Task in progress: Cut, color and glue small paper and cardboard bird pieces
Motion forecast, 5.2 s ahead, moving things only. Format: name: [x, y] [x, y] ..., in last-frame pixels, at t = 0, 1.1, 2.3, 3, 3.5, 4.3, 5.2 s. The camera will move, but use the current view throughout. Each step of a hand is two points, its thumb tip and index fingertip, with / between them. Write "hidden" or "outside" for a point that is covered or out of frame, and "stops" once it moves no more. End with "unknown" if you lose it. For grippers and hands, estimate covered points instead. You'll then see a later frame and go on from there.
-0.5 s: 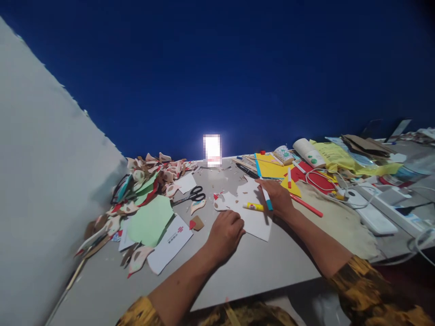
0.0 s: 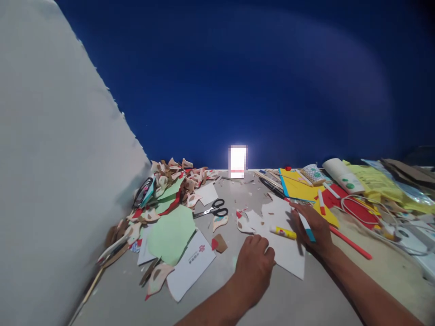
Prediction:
white pen with teal cap: [306, 226] [303, 241] [304, 247] [279, 252] stops
yellow glue stick: [284, 233] [281, 229] [287, 223] hidden hidden hidden hidden
white bird cutout with red beak: [247, 222] [247, 222] [242, 218] [254, 235] [259, 246] stops
left hand: [271, 259]/[269, 259] [271, 254]/[270, 259] [235, 221]/[236, 205] [249, 239]/[251, 236] [244, 246]/[244, 239] [110, 275]/[119, 266] [114, 299]/[123, 290]
right hand: [294, 213]/[289, 205] [282, 232]/[279, 223] [287, 224]/[276, 216] [273, 230]/[267, 227] [282, 232]/[273, 229] [283, 232]/[276, 227] [281, 230]/[276, 226]

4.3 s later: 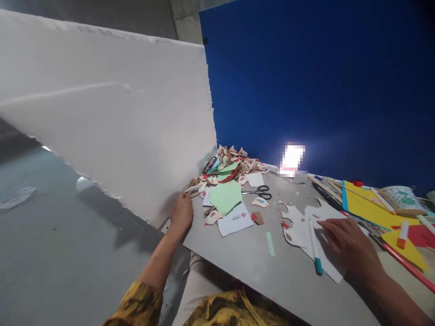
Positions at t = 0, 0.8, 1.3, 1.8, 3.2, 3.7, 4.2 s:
long white and brown cardboard card: hidden hidden hidden hidden [215, 187] [208, 189] [205, 191]
red paper sheet: [226, 177] [226, 177] [226, 177] [223, 156] [220, 151] [215, 149] [214, 148]
large light green paper piece: [226, 197] [226, 197] [226, 197] [223, 188] hidden hidden hidden
light green paper with curved edge: [228, 168] [228, 168] [228, 168] [223, 146] [227, 140] hidden hidden
left hand: [189, 201]/[191, 200] [190, 213]/[193, 212] [211, 182]/[208, 171] [216, 162]/[214, 157] [208, 159]/[207, 157] [205, 158]/[204, 157] [204, 158]/[202, 161]
right hand: [324, 231]/[317, 226] [323, 232]/[318, 227] [320, 230]/[316, 226] [326, 228]/[320, 226] [233, 190]/[233, 191] [217, 178]/[218, 181] [214, 174]/[215, 177]

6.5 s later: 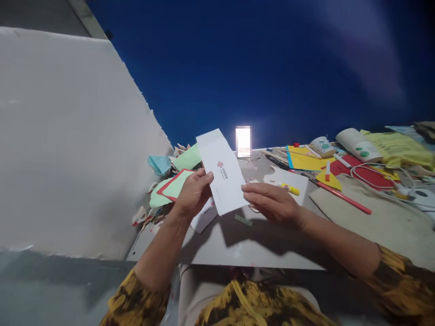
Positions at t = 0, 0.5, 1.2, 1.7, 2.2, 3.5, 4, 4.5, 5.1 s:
short white and brown cardboard card: [205, 216] [207, 205] [226, 181] [235, 179] [241, 179] [237, 183] [240, 181] [240, 183] [249, 178]
long white and brown cardboard card: [222, 171] [221, 179] [189, 174] stops
left hand: [215, 169]/[221, 171] [204, 219]/[202, 209] [226, 180]/[224, 182] [233, 178]/[231, 176] [242, 183]/[240, 179] [240, 187]/[239, 184] [241, 184]/[237, 182] [239, 186]/[238, 180] [239, 181]/[237, 185]
right hand: [253, 204]/[245, 195] [234, 197]/[239, 198] [254, 221]/[251, 219] [259, 193]/[255, 191] [254, 189]/[254, 192] [259, 192]/[257, 198] [261, 191]/[261, 198] [259, 178]/[257, 184] [255, 184]/[261, 191]

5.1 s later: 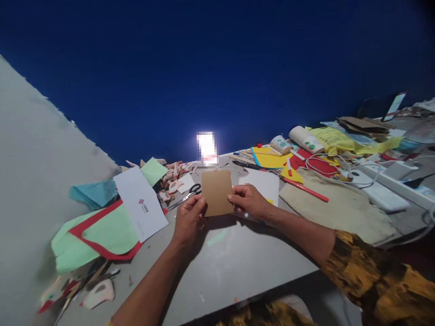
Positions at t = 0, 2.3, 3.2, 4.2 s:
white pen with teal cap: [248, 207] [248, 207] [266, 164] [246, 189]
short white and brown cardboard card: [217, 193] [210, 253] [229, 246] [215, 241]
left hand: [206, 199]/[206, 203] [195, 252]/[194, 244] [228, 267]/[225, 242] unknown
right hand: [226, 199]/[233, 204] [293, 178]/[291, 180] [254, 178]/[253, 173] [242, 195]/[241, 192]

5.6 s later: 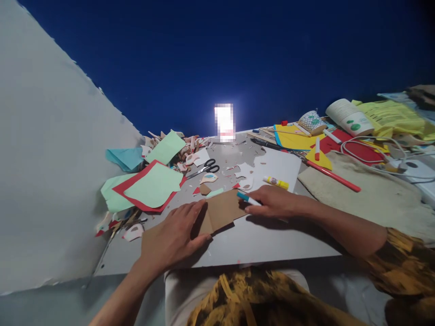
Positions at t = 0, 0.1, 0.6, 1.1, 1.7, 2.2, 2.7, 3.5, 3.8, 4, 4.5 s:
white pen with teal cap: [251, 201] [250, 213] [253, 213] [255, 218] [256, 217] [256, 217] [258, 183] [251, 190] stops
long white and brown cardboard card: [170, 234] [173, 231] [177, 230] [177, 231] [179, 232] [178, 232] [175, 237] stops
left hand: [207, 232]/[206, 203] [209, 229]/[210, 203] [212, 231]/[216, 210] [217, 230]/[220, 212] stops
right hand: [247, 210]/[244, 208] [249, 222]/[242, 215] [252, 226]/[247, 221] [258, 228]/[244, 219] [259, 228]/[246, 218] [260, 228]/[245, 219] [249, 185]/[247, 187] [243, 194]/[240, 193] [241, 194]/[238, 194] [240, 195]/[238, 195] [241, 198]/[239, 198]

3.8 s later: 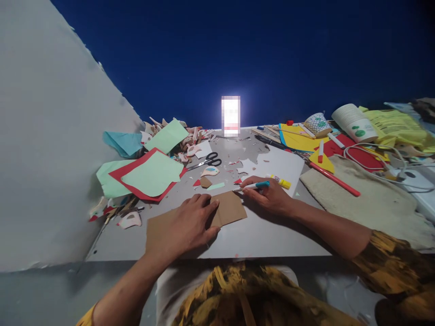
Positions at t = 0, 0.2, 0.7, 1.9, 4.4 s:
white pen with teal cap: [252, 186] [252, 186] [252, 187] [265, 194] [229, 205]
short white and brown cardboard card: [230, 208] [230, 208] [230, 208] [230, 208] [208, 162]
left hand: [216, 224]/[219, 206] [216, 224]/[219, 206] [216, 224]/[219, 207] [218, 225]/[220, 208] [205, 161]/[203, 153]
right hand: [243, 190]/[240, 189] [243, 191]/[240, 191] [244, 193]/[241, 193] [254, 200]/[251, 203] [307, 144]/[306, 148]

